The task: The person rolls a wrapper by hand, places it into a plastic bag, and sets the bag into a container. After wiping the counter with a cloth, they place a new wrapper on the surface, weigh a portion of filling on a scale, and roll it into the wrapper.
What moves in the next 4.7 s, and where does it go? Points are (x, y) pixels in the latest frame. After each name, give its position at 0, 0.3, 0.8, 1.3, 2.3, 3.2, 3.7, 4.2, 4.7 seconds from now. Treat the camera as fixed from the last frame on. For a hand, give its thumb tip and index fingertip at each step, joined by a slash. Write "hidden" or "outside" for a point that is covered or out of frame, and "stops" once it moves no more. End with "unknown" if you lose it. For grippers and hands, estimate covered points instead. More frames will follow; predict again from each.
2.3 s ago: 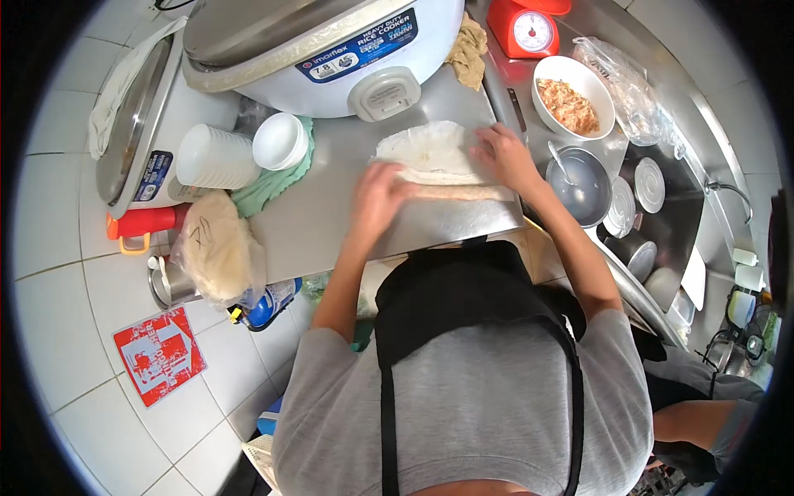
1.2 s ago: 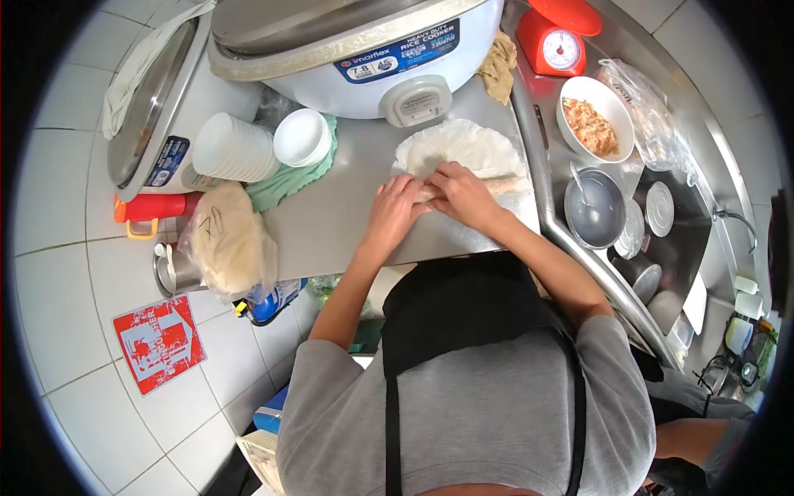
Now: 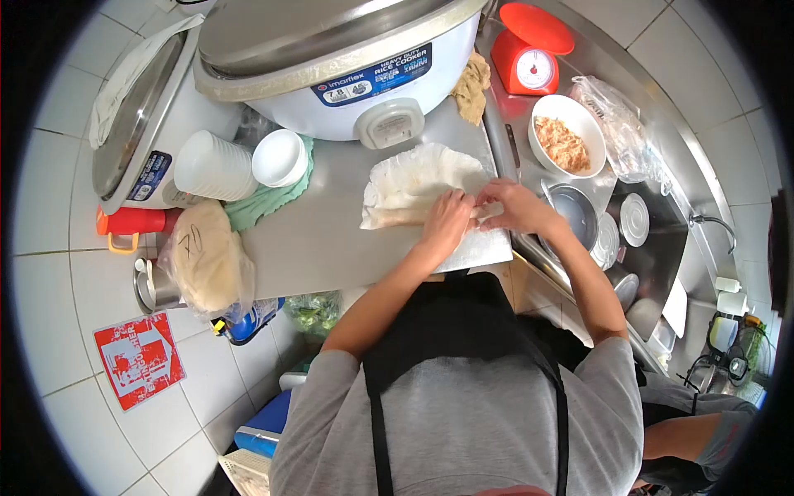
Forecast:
white spring roll wrapper with filling: (428, 190) (427, 189) (428, 191) (428, 192) (425, 199) (424, 197) (424, 204) stops
left hand: (474, 224)/(471, 206) (475, 224)/(470, 206) (445, 232)/(439, 212) (443, 234)/(438, 213) (399, 239)/(397, 216) (371, 231)/(365, 222) (391, 194)/(401, 186) (392, 193)/(403, 183) (422, 246)/(414, 230)
right hand: (484, 212)/(482, 199) (482, 220)/(481, 209) (473, 227)/(475, 219) (459, 228)/(458, 218) (431, 231)/(431, 223) (413, 234)/(412, 218) (399, 244)/(398, 228) (388, 249)/(384, 233) (433, 241)/(432, 228)

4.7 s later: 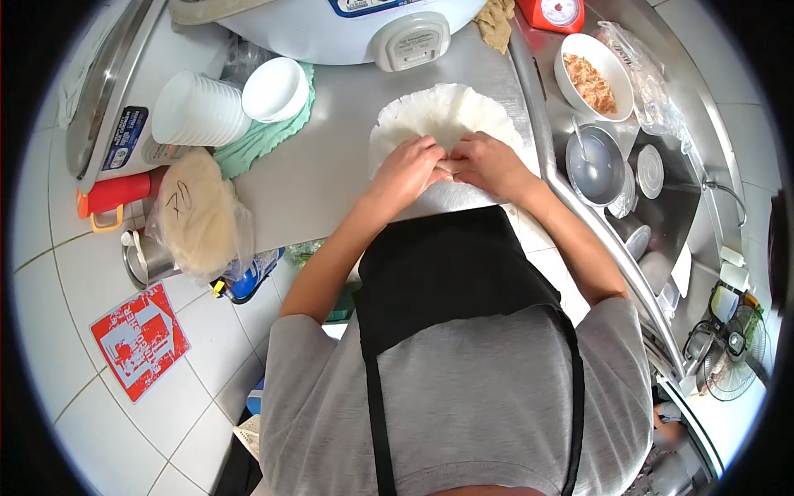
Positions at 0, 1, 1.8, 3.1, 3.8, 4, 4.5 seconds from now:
left hand: (448, 179)/(439, 162) (479, 183)/(473, 165) (479, 182)/(472, 166) (418, 188)/(411, 164) (377, 168)/(371, 156) (399, 185)/(394, 166) (408, 193)/(403, 173)
right hand: (460, 175)/(459, 160) (488, 142)/(483, 122) (506, 181)/(506, 166) (442, 186)/(442, 171) (414, 191)/(413, 174) (411, 186)/(410, 170) (419, 187)/(418, 170)

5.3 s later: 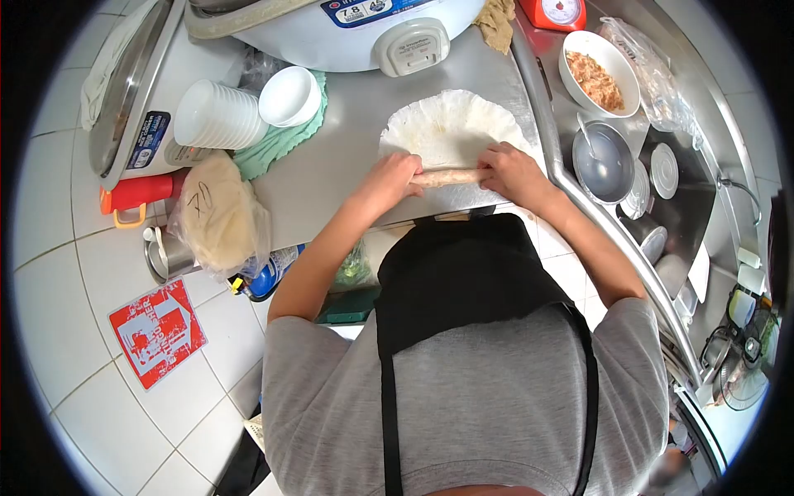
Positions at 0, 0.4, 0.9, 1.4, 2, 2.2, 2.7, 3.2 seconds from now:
white spring roll wrapper with filling: (452, 143) (453, 142) (451, 139) (448, 131) stops
left hand: (420, 194)/(416, 174) (407, 190)/(399, 172) (452, 181)/(452, 156) (457, 168)/(461, 139) (459, 155)/(462, 124) stops
right hand: (486, 182)/(486, 171) (508, 182)/(504, 161) (484, 176)/(475, 158) (479, 165)/(469, 145) (492, 152)/(479, 131) (491, 150)/(479, 130) (592, 181)/(597, 178) (517, 127)/(496, 104)

